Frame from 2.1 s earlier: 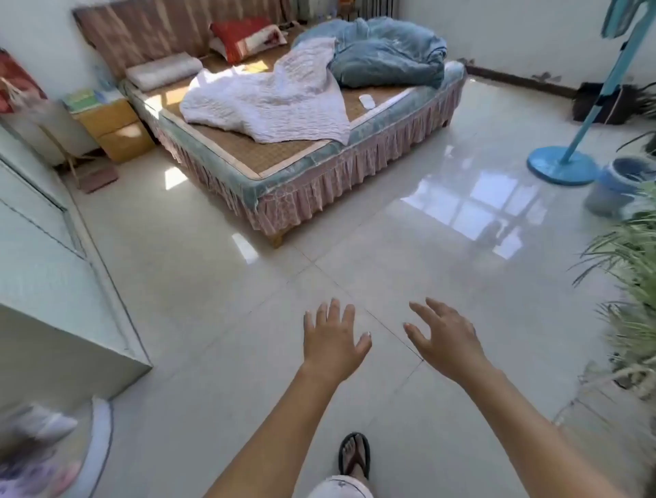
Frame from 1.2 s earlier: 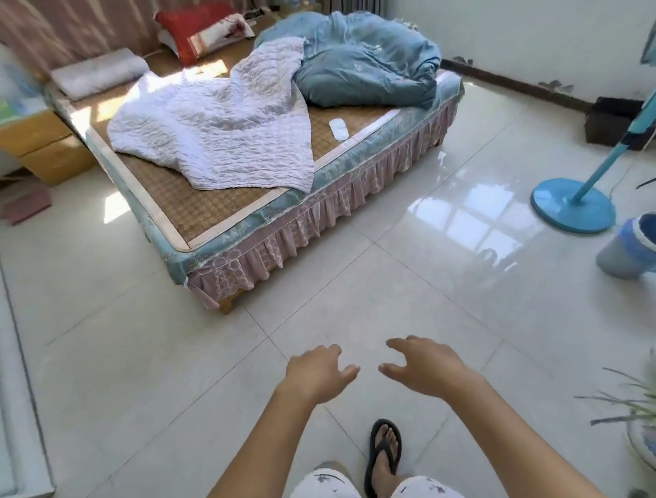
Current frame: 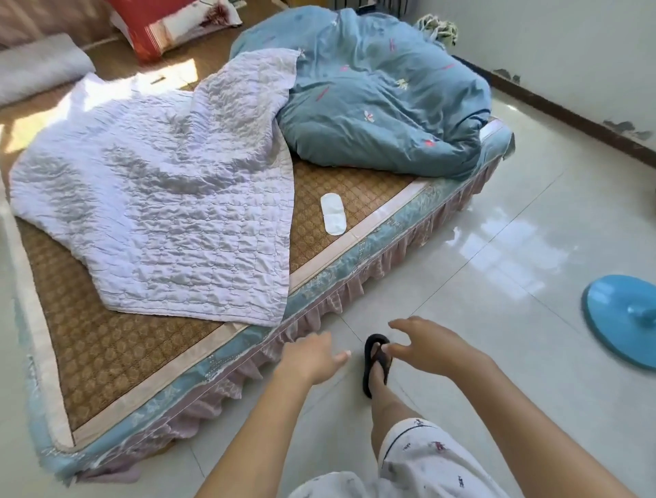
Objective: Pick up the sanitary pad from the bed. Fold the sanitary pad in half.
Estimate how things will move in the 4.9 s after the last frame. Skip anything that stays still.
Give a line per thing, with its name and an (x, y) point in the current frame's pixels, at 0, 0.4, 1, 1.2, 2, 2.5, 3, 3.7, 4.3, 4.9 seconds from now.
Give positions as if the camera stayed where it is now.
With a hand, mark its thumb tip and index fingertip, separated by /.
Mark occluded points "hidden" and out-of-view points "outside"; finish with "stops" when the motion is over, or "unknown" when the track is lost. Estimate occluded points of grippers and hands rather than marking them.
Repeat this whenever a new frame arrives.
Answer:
white and floral sanitary pad: (333, 214) (333, 214) (333, 214) (334, 215) (337, 199) (263, 213) (66, 384) outside outside outside
left hand: (349, 342)/(329, 331) (359, 236)/(345, 243) (341, 228)/(337, 213) (339, 237)/(338, 215) (324, 200)/(327, 194) (242, 197)/(243, 198) outside outside outside outside
right hand: (384, 334)/(389, 316) (383, 228)/(384, 221) (362, 213)/(362, 211) (365, 221)/(365, 221) (355, 194)/(348, 189) (269, 215)/(280, 208) (58, 390)/(83, 360) outside outside outside

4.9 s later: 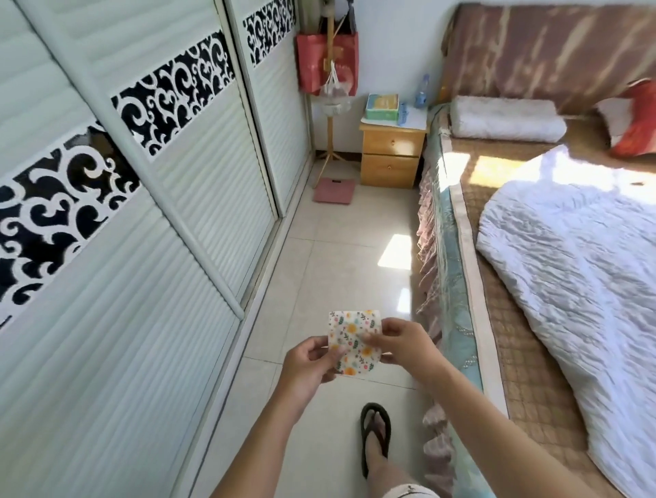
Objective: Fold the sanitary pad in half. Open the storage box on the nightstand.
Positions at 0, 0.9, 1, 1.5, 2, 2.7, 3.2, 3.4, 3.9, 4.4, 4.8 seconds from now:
white and floral sanitary pad: (355, 341) (362, 154) (357, 138) (370, 103) (386, 85) (378, 84) (378, 117) (375, 122) (376, 121) (375, 120) (373, 116)
left hand: (346, 348)/(341, 343) (354, 154)/(353, 156) (351, 142)/(350, 142) (365, 104)/(365, 105) (380, 89)/(380, 90) (374, 89)/(373, 89) (374, 121)/(373, 123) (371, 126)/(370, 128) (371, 126)/(371, 128) (370, 124)/(369, 127) (368, 121)/(367, 122)
right hand: (360, 337)/(364, 336) (374, 156)/(375, 162) (374, 148)/(378, 153) (391, 112)/(395, 115) (410, 86)/(413, 92) (403, 86)/(402, 92) (398, 108)/(400, 113) (395, 110)/(399, 114) (399, 111)/(400, 112) (397, 105)/(397, 108) (400, 100)/(399, 99)

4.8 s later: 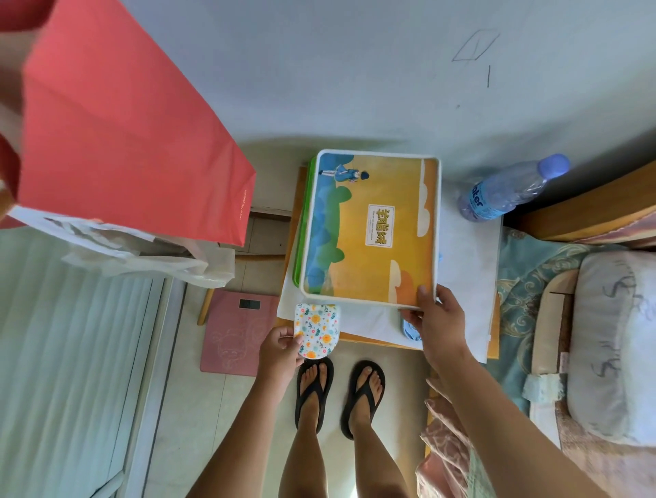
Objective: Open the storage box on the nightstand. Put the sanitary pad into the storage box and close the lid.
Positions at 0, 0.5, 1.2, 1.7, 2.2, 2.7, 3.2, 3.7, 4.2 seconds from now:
white and floral sanitary pad: (317, 330) (336, 266) (356, 238) hidden hidden hidden hidden hidden hidden
yellow cartoon-printed storage box lid: (372, 228) (454, 294) (429, 279) (361, 240) (357, 233) stops
left hand: (301, 336)/(296, 334) (321, 276)/(318, 274) (360, 290)/(350, 279) (299, 269)/(292, 258) (303, 264)/(292, 262) (308, 265)/(301, 270) (307, 264)/(301, 271) (310, 243)/(305, 255) (310, 203)/(300, 212)
right hand: (422, 286)/(419, 287) (495, 371)/(491, 366) (468, 350)/(460, 346) (415, 290)/(419, 286) (412, 280)/(414, 275) (415, 274)/(410, 276) (404, 282)/(406, 287) (399, 266)/(406, 273) (408, 220)/(411, 234)

